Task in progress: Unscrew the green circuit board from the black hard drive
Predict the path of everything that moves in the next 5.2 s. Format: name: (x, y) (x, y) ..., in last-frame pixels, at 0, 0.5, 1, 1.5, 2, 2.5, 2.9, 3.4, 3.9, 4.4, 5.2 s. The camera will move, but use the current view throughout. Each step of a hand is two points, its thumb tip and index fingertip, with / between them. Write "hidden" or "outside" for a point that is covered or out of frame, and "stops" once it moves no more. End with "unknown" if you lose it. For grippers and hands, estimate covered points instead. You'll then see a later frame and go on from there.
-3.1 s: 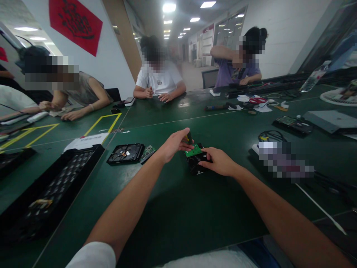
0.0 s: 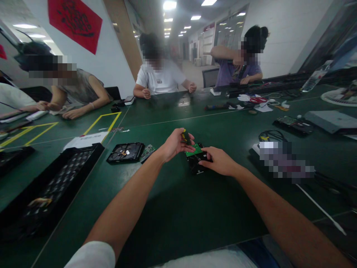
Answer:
left hand: (184, 128)/(193, 138) (190, 128)/(196, 138) (191, 127)/(196, 138) (193, 127)/(195, 140) (192, 129)/(195, 137) (194, 130)/(194, 137) (189, 126)/(194, 136) (189, 126)/(192, 135) (190, 126)/(195, 134) (186, 127)/(193, 135) (194, 130)/(197, 139)

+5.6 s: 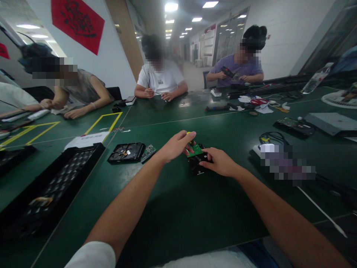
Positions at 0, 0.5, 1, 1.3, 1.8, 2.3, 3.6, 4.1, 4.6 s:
left hand: (196, 131)/(194, 140) (188, 125)/(194, 138) (191, 129)/(193, 139) (191, 130)/(196, 139) (195, 131)/(197, 139) (192, 128)/(195, 137) stops

